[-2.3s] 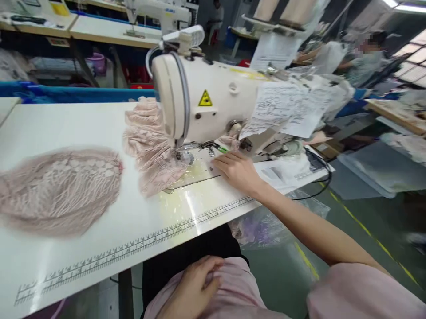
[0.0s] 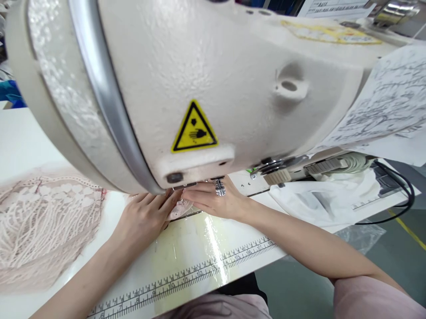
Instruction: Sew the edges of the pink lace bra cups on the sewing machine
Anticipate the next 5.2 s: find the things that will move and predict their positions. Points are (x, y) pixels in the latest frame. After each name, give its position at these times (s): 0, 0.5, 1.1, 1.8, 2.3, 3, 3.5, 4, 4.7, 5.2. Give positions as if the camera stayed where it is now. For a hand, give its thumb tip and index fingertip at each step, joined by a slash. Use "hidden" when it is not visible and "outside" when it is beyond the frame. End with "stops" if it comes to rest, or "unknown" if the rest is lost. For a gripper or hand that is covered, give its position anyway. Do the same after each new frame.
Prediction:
pink lace bra cup: (182, 207) (180, 205) (180, 203) (170, 204) (169, 204) (171, 201) (175, 197) (178, 194) (176, 195) (170, 203)
left hand: (168, 207)/(182, 188) (169, 204)/(181, 188) (174, 204)/(178, 188) (164, 206)/(176, 190) (164, 205)/(176, 187) (167, 204)/(171, 187) (175, 203)/(174, 186) (176, 201)/(179, 185) (166, 202)/(172, 198) (164, 205)/(169, 194)
right hand: (190, 197)/(183, 197) (193, 193)/(187, 193) (197, 191)/(185, 190) (187, 194)/(181, 197) (184, 198)/(179, 204) (188, 194)/(183, 202) (193, 188)/(185, 194) unknown

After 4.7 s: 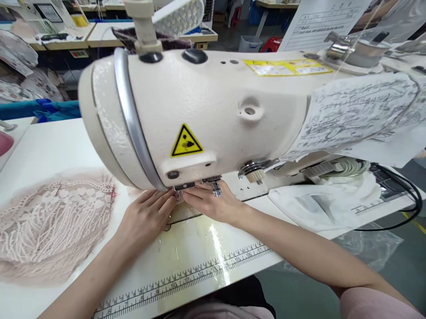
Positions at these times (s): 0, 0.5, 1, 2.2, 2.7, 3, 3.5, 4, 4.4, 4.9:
pink lace bra cup: (178, 198) (175, 203) (174, 198) (174, 208) (171, 207) (173, 205) (178, 201) (181, 199) (179, 197) (174, 196)
left hand: (169, 204)/(175, 200) (168, 206)/(172, 196) (170, 208)/(174, 211) (175, 211)/(183, 193) (174, 207)/(182, 190) (176, 206)/(181, 189) (176, 207)/(181, 190) (176, 205)/(182, 189) (173, 205)/(182, 193) (168, 206)/(178, 195)
right hand: (194, 191)/(185, 193) (183, 202)/(177, 199) (188, 199)/(183, 204) (185, 202)/(183, 212) (184, 201)/(180, 209) (187, 196)/(184, 204) (195, 191)/(189, 197) (191, 190)/(188, 192) (187, 192)/(184, 190) (184, 203)/(177, 194)

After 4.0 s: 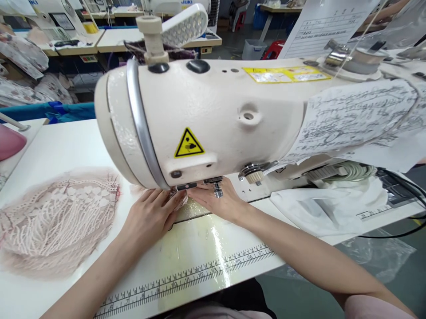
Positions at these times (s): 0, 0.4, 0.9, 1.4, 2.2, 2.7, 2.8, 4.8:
pink lace bra cup: (183, 200) (181, 198) (176, 197) (175, 195) (139, 191) (139, 190) (139, 191) (160, 165)
right hand: (193, 191)/(190, 193) (189, 193)/(187, 191) (186, 203)/(179, 194) (186, 202)/(180, 190) (187, 200)/(181, 189) (188, 198)/(181, 186) (188, 198)/(181, 185) unknown

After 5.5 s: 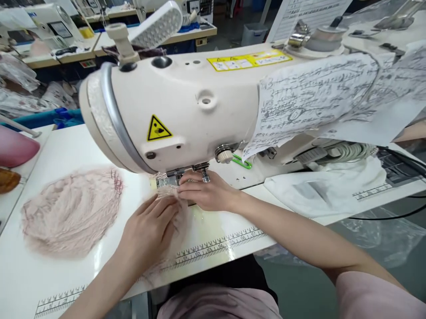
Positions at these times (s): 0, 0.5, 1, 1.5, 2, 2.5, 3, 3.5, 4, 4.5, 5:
pink lace bra cup: (169, 222) (171, 209) (168, 206) (166, 207) (166, 204) (167, 201) (158, 196) (168, 196) (173, 202) (166, 204) (165, 203)
left hand: (173, 216)/(180, 209) (179, 200)/(182, 183) (178, 196)/(183, 178) (177, 194)/(182, 178) (177, 193)/(181, 178) (176, 204)/(180, 187) (139, 235)/(146, 218) (157, 192)/(168, 193) (170, 196)/(180, 183) (163, 199)/(179, 184) (161, 198)/(177, 182)
right hand: (192, 188)/(180, 196) (194, 181)/(188, 189) (195, 178)/(187, 185) (192, 179)/(188, 185) (192, 178)/(186, 184) (194, 180)/(186, 182) (189, 192)/(182, 197) (187, 192)/(180, 195) (185, 193)/(180, 199) (179, 198)/(175, 202) (177, 196)/(175, 200)

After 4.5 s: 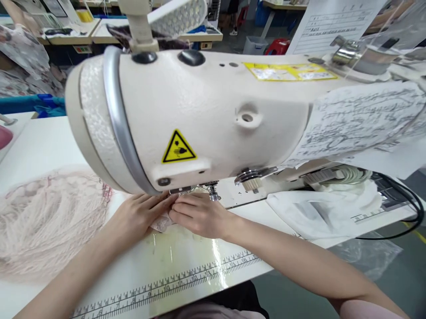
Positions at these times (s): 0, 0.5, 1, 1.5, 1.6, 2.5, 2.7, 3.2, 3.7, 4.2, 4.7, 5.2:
pink lace bra cup: (162, 220) (162, 219) (170, 217) (174, 213) (175, 210) (179, 209) (174, 209) (168, 208) (171, 202) (175, 200) (176, 198) (173, 198)
left hand: (158, 211)/(178, 195) (156, 210)/(176, 193) (160, 210)/(177, 191) (161, 210)/(176, 191) (166, 208)/(177, 191) (166, 211)/(179, 199) (162, 210)/(176, 198) (161, 207)/(174, 196) (167, 209)/(174, 197) (170, 210)/(178, 195) (171, 205)/(179, 190) (164, 206)/(173, 202)
right hand: (176, 212)/(172, 216) (175, 210)/(172, 214) (184, 202)/(180, 208) (187, 196)/(183, 202) (187, 196)/(183, 200) (194, 194)/(182, 193) (189, 197)/(181, 198) (180, 204)/(178, 207) (185, 199)/(183, 203) (190, 197)/(183, 194) (196, 194)/(182, 190) (194, 196)/(182, 194)

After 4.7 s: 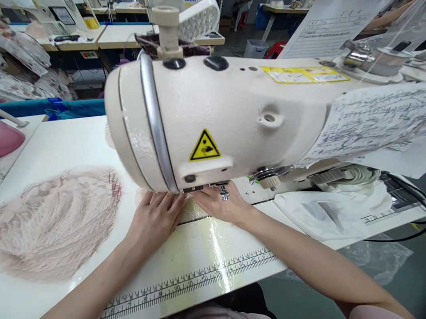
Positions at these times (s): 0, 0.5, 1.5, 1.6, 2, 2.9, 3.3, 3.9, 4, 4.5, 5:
pink lace bra cup: (185, 198) (182, 197) (171, 202) (173, 202) (174, 205) (180, 217) (175, 217) (176, 217) (176, 217) (179, 215) (183, 213)
left hand: (181, 204)/(188, 190) (174, 205)/(182, 202) (176, 217)/(172, 222) (177, 220)/(174, 224) (178, 222)/(175, 228) (181, 221)/(190, 194) (171, 215)/(187, 195) (174, 214)/(187, 191) (173, 213)/(187, 191) (176, 214)/(187, 193) (181, 211)/(190, 192)
right hand: (205, 194)/(190, 190) (203, 196)/(191, 194) (184, 223)/(183, 220) (188, 222)/(185, 221) (190, 223)/(193, 227) (188, 223)/(187, 228) (179, 233)/(180, 233) (185, 223)/(183, 226) (185, 222)/(183, 224) (197, 206)/(191, 215) (201, 195)/(199, 204)

